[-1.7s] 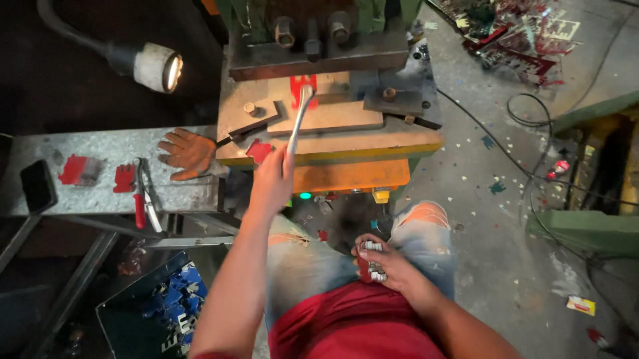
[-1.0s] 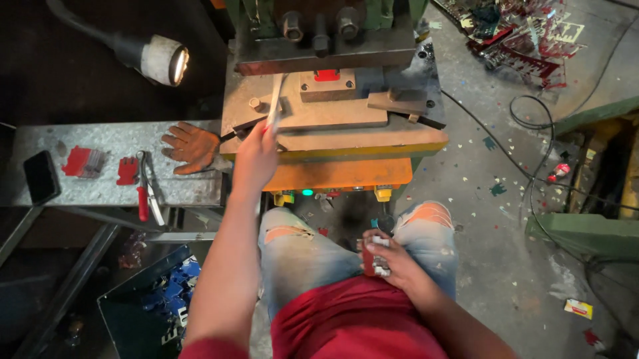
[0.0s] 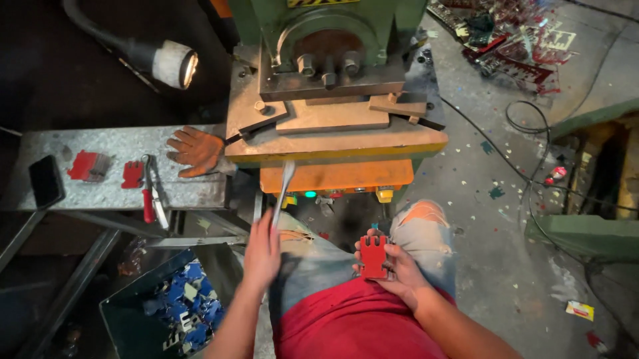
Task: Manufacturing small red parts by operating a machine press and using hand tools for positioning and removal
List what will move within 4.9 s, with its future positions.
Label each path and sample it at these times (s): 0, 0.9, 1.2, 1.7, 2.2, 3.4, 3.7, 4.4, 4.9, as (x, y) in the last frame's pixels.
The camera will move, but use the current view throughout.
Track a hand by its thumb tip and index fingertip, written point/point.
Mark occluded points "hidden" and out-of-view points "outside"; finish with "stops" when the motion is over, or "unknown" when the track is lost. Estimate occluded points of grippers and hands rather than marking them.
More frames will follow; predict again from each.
red-handled locking pliers: (282, 197) (306, 101) (310, 103) (351, 245) (308, 139) (311, 111) (334, 112) (293, 108) (251, 207)
stack of red notched plates: (373, 256) (379, 252) (377, 250) (400, 216) (387, 245) (381, 255) stops
red notched plate with pale back: hidden hidden (299, 80) (281, 97) (281, 97) (281, 97) (281, 97) (281, 97) (236, 166)
red notched plate: hidden hidden hidden (399, 203) (328, 90) (331, 83) (332, 82) (294, 85) (294, 85)
left hand: (275, 231)/(270, 213) (294, 127)/(292, 107) (296, 129)/(292, 112) (326, 263)/(338, 256) (302, 167)/(308, 170) (302, 110)/(317, 123) (350, 130)/(343, 136) (301, 110)/(301, 111) (261, 218)/(254, 209)
right hand: (387, 249)/(373, 233) (396, 242)/(381, 229) (394, 242)/(381, 229) (414, 213)/(406, 194) (398, 235)/(393, 221) (395, 248)/(382, 234) (393, 246)/(378, 232) stops

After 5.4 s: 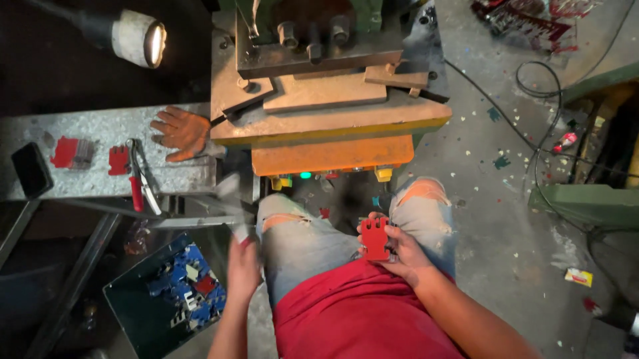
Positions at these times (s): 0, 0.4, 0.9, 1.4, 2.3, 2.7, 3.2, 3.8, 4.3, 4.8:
red-handled locking pliers: (238, 217) (303, 77) (324, 139) (353, 226) (291, 78) (262, 104) (192, 299) (300, 80) (330, 176) (345, 197)
stack of red notched plates: (374, 239) (377, 234) (385, 222) (404, 209) (382, 238) (385, 233) (386, 232) (389, 233) (390, 213) (405, 206)
red notched plate: (278, 63) (278, 63) (278, 63) (278, 63) (278, 63) (261, 57) (192, 272) hidden hidden hidden
red notched plate: hidden hidden hidden (394, 187) (219, 87) stops
left hand: (251, 248)/(245, 232) (293, 107)/(287, 87) (300, 166)/(306, 168) (328, 254)/(345, 251) (290, 90)/(289, 82) (266, 123)/(276, 121) (209, 310)/(210, 312) (288, 111)/(282, 95) (301, 209)/(308, 205) (321, 232)/(332, 216)
right hand: (388, 230)/(374, 216) (392, 227)/(381, 221) (404, 215)/(392, 205) (424, 204)/(414, 188) (384, 226)/(380, 215) (393, 220)/(385, 215) (399, 223)/(389, 211) (405, 225)/(390, 212) (411, 206)/(397, 191) (425, 206)/(414, 182)

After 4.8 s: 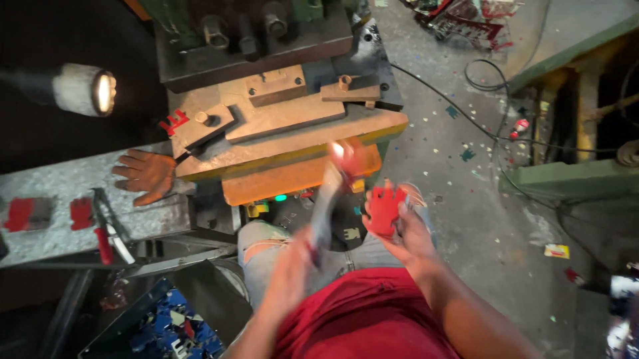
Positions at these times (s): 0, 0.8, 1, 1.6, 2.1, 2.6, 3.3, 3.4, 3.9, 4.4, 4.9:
red-handled locking pliers: (323, 211) (260, 97) (261, 101) (289, 106) (291, 100) (171, 139) (156, 277) (145, 337) (244, 196) (261, 100) (346, 240)
stack of red notched plates: (383, 210) (367, 249) (369, 248) (368, 246) (368, 244) (378, 238) (380, 239) (379, 239) (374, 240) (379, 237) (387, 212)
red notched plate: (174, 123) (174, 123) (174, 123) (174, 123) (174, 123) (174, 123) (134, 237) (115, 295) hidden hidden hidden
red notched plate: (346, 160) (277, 70) (273, 73) (276, 72) (276, 70) (271, 67) hidden hidden hidden (223, 92) hidden
left hand: (303, 251)/(312, 231) (256, 115)/(257, 116) (257, 124)/(262, 128) (302, 129)/(296, 128) (298, 110)/(300, 124) (186, 170)/(193, 152) (186, 296)/(177, 292) (178, 347)/(172, 343) (246, 234)/(236, 209) (249, 134)/(241, 115) (327, 275)/(338, 257)
right hand: (402, 208)/(389, 185) (371, 241)/(360, 228) (374, 238)/(363, 227) (369, 234)/(361, 221) (372, 235)/(364, 222) (387, 230)/(376, 216) (392, 230)/(376, 216) (392, 228)/(376, 216) (384, 229)/(370, 218) (388, 226)/(374, 216) (405, 197)/(387, 184)

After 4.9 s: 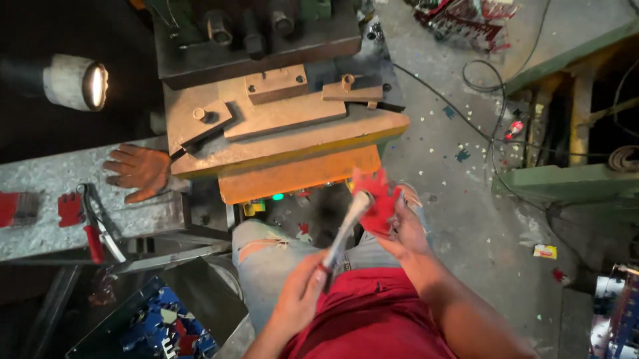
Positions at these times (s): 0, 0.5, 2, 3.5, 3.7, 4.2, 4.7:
red-handled locking pliers: (340, 239) (262, 100) (290, 178) (168, 342) (275, 283) (268, 133) (263, 99)
stack of red notched plates: (381, 211) (364, 266) (367, 248) (368, 217) (366, 215) (376, 238) (366, 250)
red notched plate: (369, 187) (273, 74) hidden hidden hidden hidden hidden
red notched plate: hidden hidden hidden hidden hidden (278, 84) (282, 70)
left hand: (322, 274)/(333, 256) (258, 127)/(259, 125) (281, 208)/(280, 200) outside (269, 301)/(276, 282) (267, 166)/(268, 159) (258, 116)/(260, 118)
right hand: (399, 197)/(382, 183) (359, 275)/(347, 249) (381, 240)/(364, 224) (384, 215)/(367, 193) (382, 213)/(366, 191) (391, 228)/(373, 217) (374, 242)/(360, 234)

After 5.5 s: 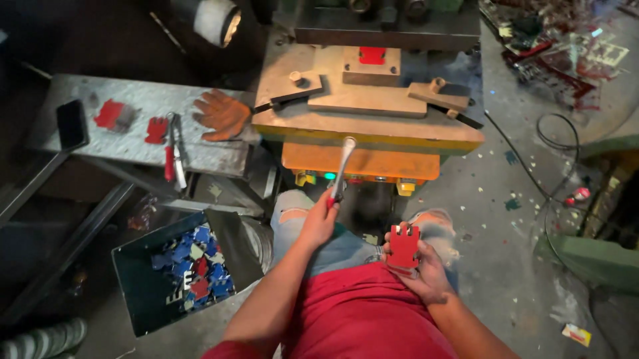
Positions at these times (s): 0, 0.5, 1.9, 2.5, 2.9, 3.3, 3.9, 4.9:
red-handled locking pliers: (339, 177) (340, 161) (342, 78) (187, 236) (250, 244) (352, 197) (347, 85) (360, 92)
stack of red notched plates: (402, 248) (395, 252) (395, 250) (413, 240) (378, 212) (412, 223) (397, 265) (418, 242)
red notched plate: (372, 56) hidden (348, 59) (184, 191) hidden hidden hidden hidden
red notched plate: hidden hidden hidden hidden hidden (382, 148) (375, 63) (392, 62)
left hand: (336, 208)/(336, 189) (331, 186)/(333, 172) (328, 100)/(326, 83) (204, 271)/(199, 257) (246, 280)/(246, 265) (331, 235)/(338, 214) (333, 102)/(332, 105) (349, 113)/(347, 121)
right hand: (420, 244)/(403, 225) (407, 249)/(399, 230) (411, 244)/(394, 236) (438, 240)/(410, 216) (397, 207)/(378, 188) (419, 222)/(416, 198) (389, 283)/(393, 243) (432, 238)/(427, 218)

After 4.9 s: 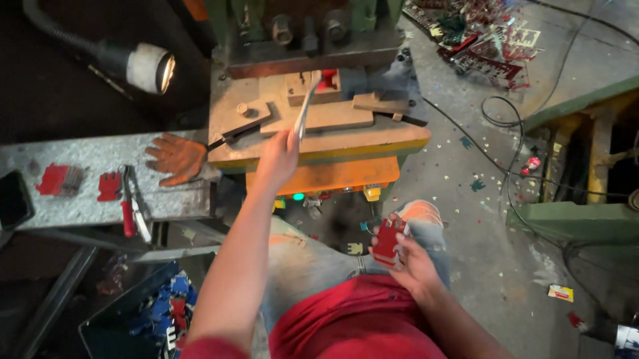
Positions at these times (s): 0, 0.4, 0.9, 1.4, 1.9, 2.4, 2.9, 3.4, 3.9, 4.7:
red-handled locking pliers: (304, 112) (337, 236) (340, 236) (299, 150) (294, 103) (288, 147) (331, 181) (296, 111) (310, 134) (293, 105)
stack of red notched plates: (388, 242) (391, 192) (396, 190) (376, 229) (371, 256) (371, 257) (373, 254) (370, 255) (378, 248) (366, 268)
red notched plate: (326, 80) (381, 190) (386, 188) (316, 98) (312, 81) (310, 82) hidden hidden hidden hidden
left hand: (297, 133)/(298, 140) (311, 254)/(332, 253) (318, 254)/(339, 255) (289, 178)/(298, 177) (290, 121)/(290, 133) (301, 169)/(303, 165) (323, 211)/(323, 192) (292, 132)/(290, 106) (291, 160)/(295, 167) (290, 126)/(289, 123)
right hand: (400, 236)/(392, 218) (395, 188)/(391, 166) (402, 186)/(400, 166) (379, 215)/(376, 209) (365, 249)/(363, 235) (367, 251)/(362, 235) (369, 244)/(364, 234) (368, 250)/(364, 236) (390, 235)/(380, 228) (358, 281)/(353, 259)

